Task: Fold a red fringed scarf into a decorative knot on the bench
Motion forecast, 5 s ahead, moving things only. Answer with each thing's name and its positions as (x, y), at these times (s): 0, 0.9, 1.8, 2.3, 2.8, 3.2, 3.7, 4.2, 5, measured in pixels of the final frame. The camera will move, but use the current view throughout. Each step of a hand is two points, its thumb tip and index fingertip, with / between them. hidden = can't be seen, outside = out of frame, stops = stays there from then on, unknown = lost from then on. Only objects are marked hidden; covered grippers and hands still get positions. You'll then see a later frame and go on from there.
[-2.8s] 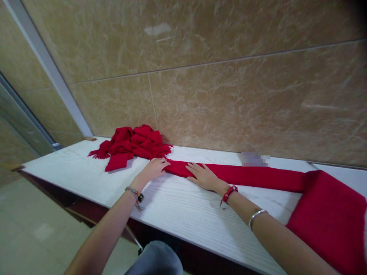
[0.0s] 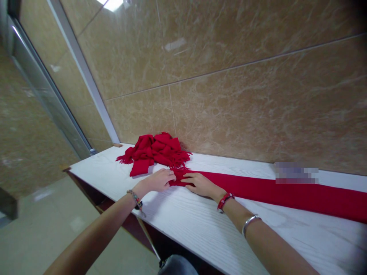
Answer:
red fringed scarf: (284, 194) (289, 194) (289, 194) (266, 189) (290, 191) (336, 201) (317, 211) (328, 209) (318, 228)
left hand: (167, 181)/(172, 181) (175, 179)/(179, 173) (162, 179)/(164, 174) (195, 174)/(195, 168) (206, 158)/(201, 156) (346, 191)/(348, 188) (301, 188)/(304, 182) (300, 177)/(286, 179) (351, 212)/(335, 214)

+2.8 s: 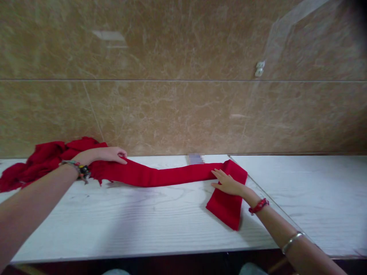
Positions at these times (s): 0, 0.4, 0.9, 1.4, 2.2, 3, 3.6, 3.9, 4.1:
red fringed scarf: (186, 175) (210, 174) (206, 183) (209, 180) (206, 193) (209, 181) (207, 188) (206, 187) (205, 184)
left hand: (127, 163)/(125, 161) (201, 167)/(203, 165) (191, 171)/(194, 166) (189, 164)/(186, 167) (203, 178)/(200, 182) (208, 165)/(207, 168) (216, 177)/(215, 174) (212, 179)/(214, 176) (211, 172)/(211, 171)
right hand: (212, 183)/(211, 172) (223, 177)/(219, 171) (213, 173)/(213, 165) (228, 178)/(212, 163) (231, 185)/(217, 183) (231, 187)/(226, 188) (226, 176)/(221, 175) (221, 173)/(217, 169) (218, 173)/(216, 167)

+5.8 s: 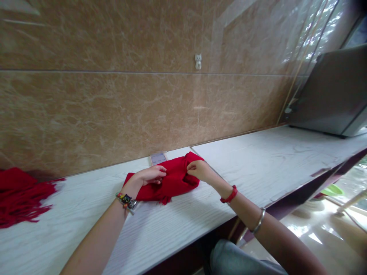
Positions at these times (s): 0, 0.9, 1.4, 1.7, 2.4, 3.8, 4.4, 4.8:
red fringed scarf: (171, 180) (173, 174) (179, 173) (185, 182) (184, 185) (155, 187) (161, 187) (164, 191)
right hand: (190, 172)/(187, 173) (194, 162)/(194, 163) (203, 156)/(202, 156) (219, 175)/(216, 172) (211, 180)/(209, 174) (163, 218)/(152, 199) (178, 178)/(179, 179) (184, 183)/(182, 179)

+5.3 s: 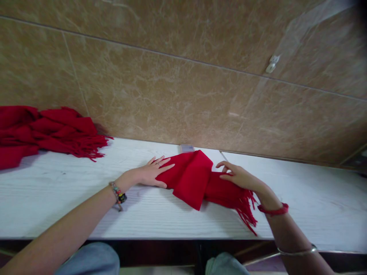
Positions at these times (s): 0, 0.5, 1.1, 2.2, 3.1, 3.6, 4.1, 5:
left hand: (167, 186)/(175, 166) (162, 169)/(167, 164) (157, 171)/(167, 156) (188, 191)/(190, 174) (171, 164)/(171, 167) (169, 165)/(163, 168) (166, 164)/(166, 162) (166, 157)/(167, 151)
right hand: (219, 177)/(214, 170) (217, 183)/(212, 180) (216, 182)/(214, 185) (203, 160)/(206, 157) (202, 165)/(201, 162) (212, 178)/(213, 185) (218, 181)/(215, 173) (213, 163)/(211, 164)

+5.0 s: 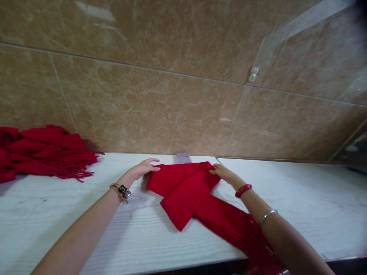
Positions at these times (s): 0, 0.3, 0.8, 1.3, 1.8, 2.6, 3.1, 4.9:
red fringed scarf: (189, 193) (188, 191) (186, 192) (183, 196) (181, 195) (182, 199) (184, 196) (187, 194)
left hand: (161, 170)/(161, 163) (162, 170)/(163, 165) (157, 168)/(161, 161) (153, 169)/(158, 166) (154, 175)/(156, 168) (151, 177)/(149, 173) (154, 175)/(154, 170) (153, 176)/(149, 166)
right hand: (210, 172)/(207, 173) (204, 166)/(206, 161) (171, 163)/(167, 159) (164, 169)/(163, 168) (162, 172)/(159, 166) (151, 173)/(154, 170) (189, 158)/(189, 154) (221, 205)/(215, 188)

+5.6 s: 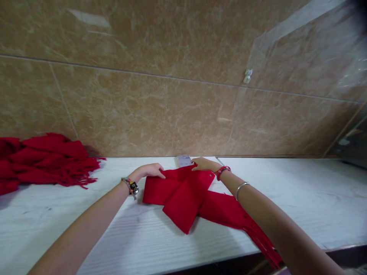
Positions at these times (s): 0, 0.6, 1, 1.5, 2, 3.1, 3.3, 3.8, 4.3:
red fringed scarf: (190, 196) (186, 192) (187, 187) (188, 186) (188, 186) (195, 201) stops
left hand: (165, 176)/(163, 176) (165, 166)/(163, 164) (163, 164)/(162, 160) (172, 187)/(177, 181) (168, 187)/(174, 178) (162, 179)/(156, 183) (166, 177)/(162, 175) (166, 178)/(165, 173) (164, 193)/(165, 191)

